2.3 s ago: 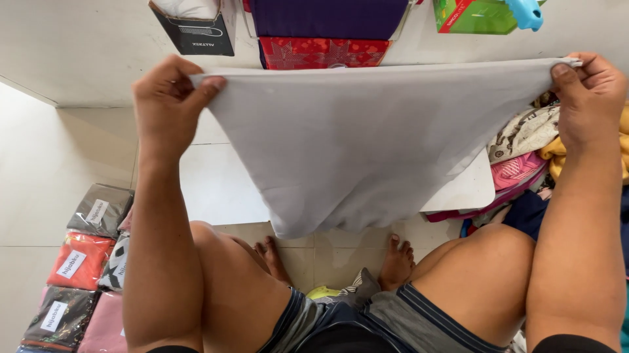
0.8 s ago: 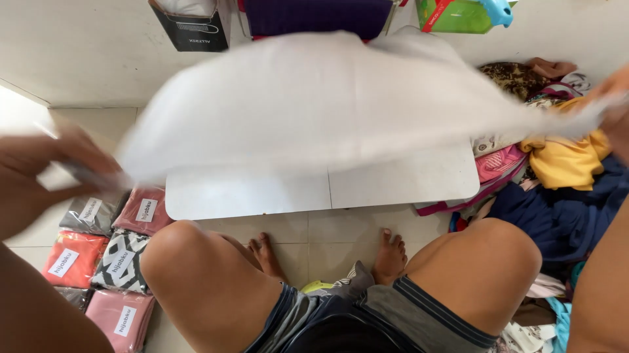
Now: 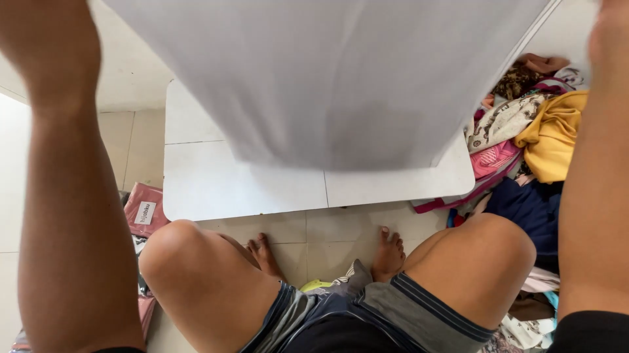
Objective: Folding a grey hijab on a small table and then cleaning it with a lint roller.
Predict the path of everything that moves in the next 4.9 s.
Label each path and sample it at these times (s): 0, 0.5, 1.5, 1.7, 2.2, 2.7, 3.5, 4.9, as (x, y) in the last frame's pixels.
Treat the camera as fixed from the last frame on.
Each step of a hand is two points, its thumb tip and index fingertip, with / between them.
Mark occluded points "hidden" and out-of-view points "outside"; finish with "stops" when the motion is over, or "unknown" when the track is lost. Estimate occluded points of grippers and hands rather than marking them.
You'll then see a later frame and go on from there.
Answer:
grey hijab: (329, 78) (326, 56) (327, 159) (326, 154) (318, 154) (322, 155) (322, 159) (327, 161)
left hand: (119, 27)/(116, 17) (70, 93)/(63, 88) (217, 136)/(214, 134) (216, 150)/(215, 150) (219, 210)/(226, 201) (229, 117)/(239, 109) (225, 109)/(227, 105) (220, 114)/(212, 105)

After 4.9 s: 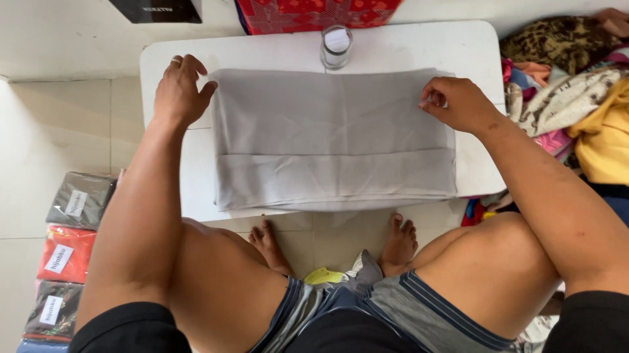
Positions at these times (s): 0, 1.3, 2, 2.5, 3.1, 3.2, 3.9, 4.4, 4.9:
grey hijab: (336, 140) (324, 120) (327, 123) (330, 125) (328, 129) (328, 126) (336, 114) (322, 109) (330, 129)
left hand: (210, 86)/(199, 75) (227, 177)/(235, 169) (245, 169)/(234, 159) (217, 133)/(215, 122) (211, 73)/(214, 67) (212, 72)/(213, 66) (213, 149)/(194, 155) (210, 168)/(198, 169) (216, 184)/(200, 175)
right hand: (425, 108)/(427, 102) (430, 168)/(429, 163) (437, 138)/(435, 137) (453, 111)/(450, 107) (444, 66)/(438, 64) (444, 63)/(437, 62) (414, 173)/(419, 147) (433, 155)/(429, 148) (441, 164)/(442, 152)

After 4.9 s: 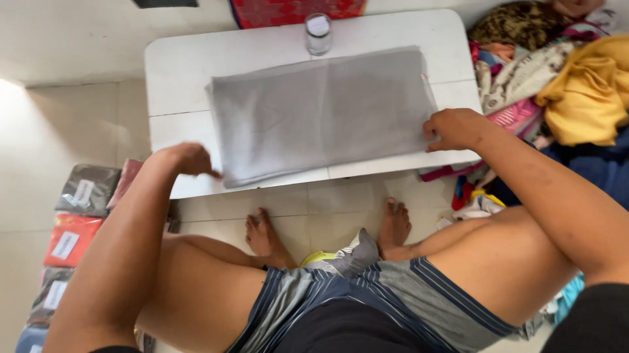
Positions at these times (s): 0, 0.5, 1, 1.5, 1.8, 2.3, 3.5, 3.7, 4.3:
blue lint roller: hidden outside outside outside outside (413, 117) (369, 83) (388, 92) (381, 104)
left hand: (221, 174)/(207, 168) (233, 138)/(220, 110) (222, 118)/(217, 90) (253, 146)/(256, 104) (258, 135)/(254, 95) (277, 141)/(278, 112) (250, 157)/(248, 133) (246, 160)/(247, 133) (248, 151)/(243, 133)
right hand: (428, 147)/(429, 137) (400, 145)/(388, 114) (396, 144)/(385, 113) outside outside (435, 115)/(433, 102) (405, 91)/(387, 82) (423, 90)/(401, 85) (420, 105)/(396, 99)

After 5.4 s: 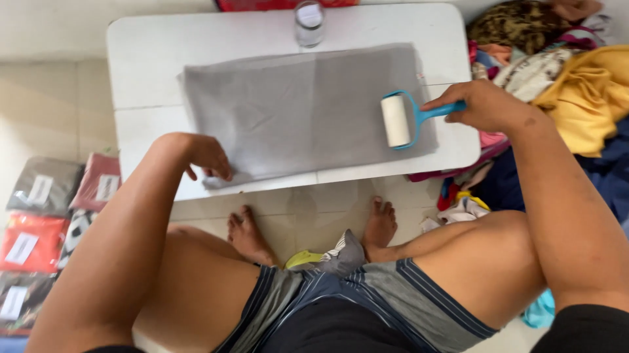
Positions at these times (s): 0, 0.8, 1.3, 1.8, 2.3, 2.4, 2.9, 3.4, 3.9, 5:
blue lint roller: (406, 119) (206, 161) (210, 164) (415, 122) (353, 102) (327, 101) (209, 126) (214, 125) (200, 96) (423, 66)
left hand: (225, 180)/(225, 179) (190, 119)/(213, 109) (199, 122)/(199, 123) (208, 141)/(206, 129) (199, 119)/(202, 97) (193, 114)/(203, 97) (162, 88)/(178, 73) (161, 82)/(181, 66) (167, 90)/(175, 84) (207, 128)/(197, 100)
right hand: (455, 121)/(427, 111) (245, 158)/(223, 154) (251, 164)/(225, 158) (456, 126)/(434, 116) (383, 98)/(363, 90) (356, 99)/(336, 92) (242, 122)/(223, 117) (241, 116)/(221, 111) (229, 91)/(211, 85) (459, 63)/(437, 58)

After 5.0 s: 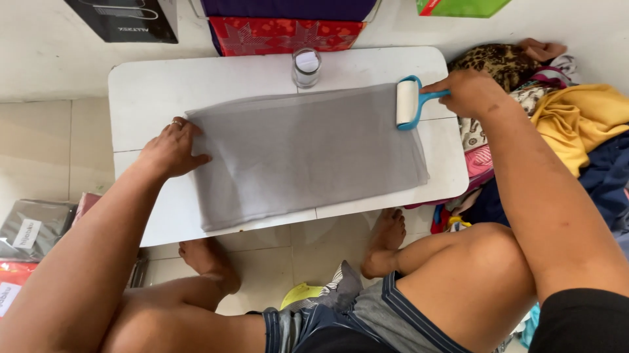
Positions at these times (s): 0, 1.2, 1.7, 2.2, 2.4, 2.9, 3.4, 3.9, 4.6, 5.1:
blue lint roller: (413, 101) (389, 104) (398, 141) (402, 161) (345, 157) (400, 155) (352, 162) (214, 189) (307, 136) (208, 148)
left hand: (203, 160)/(193, 131) (206, 165)/(206, 138) (204, 166)/(205, 137) (206, 167)/(207, 135) (219, 185)/(220, 134) (208, 206)/(223, 139) (196, 148)/(207, 108) (197, 143)/(212, 106) (176, 137)/(180, 126) (176, 128)/(178, 114)
right hand: (446, 98)/(426, 93) (405, 123)/(405, 106) (415, 146)/(413, 135) (416, 161)/(410, 151) (378, 158)/(360, 150) (436, 158)/(414, 148) (387, 162)/(364, 155) (237, 190)/(223, 181) (332, 134)/(318, 126) (230, 141)/(214, 134)

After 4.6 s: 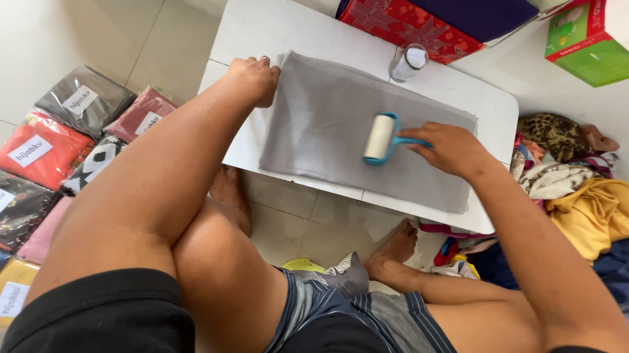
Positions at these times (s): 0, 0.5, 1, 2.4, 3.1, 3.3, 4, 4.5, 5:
grey hijab: (371, 132) (371, 132) (371, 132) (371, 132) (371, 132) (371, 132) (371, 132) (381, 158) (466, 87)
blue lint roller: (385, 138) (294, 111) (322, 90) (552, 128) outside outside stops
left hand: (259, 88)/(264, 78) (263, 79)/(267, 66) (267, 74)/(264, 66) (269, 102)/(270, 74) (276, 93)/(289, 61) (286, 83)/(302, 50) (291, 92)/(311, 65) (290, 87)/(299, 78) (306, 20)/(310, 20)
right hand: (411, 147)/(399, 134) (320, 113)/(308, 100) (349, 94)/(338, 84) (571, 147)/(563, 125) outside outside (443, 139)/(447, 119) (468, 148)/(468, 136) (570, 143)/(579, 132)

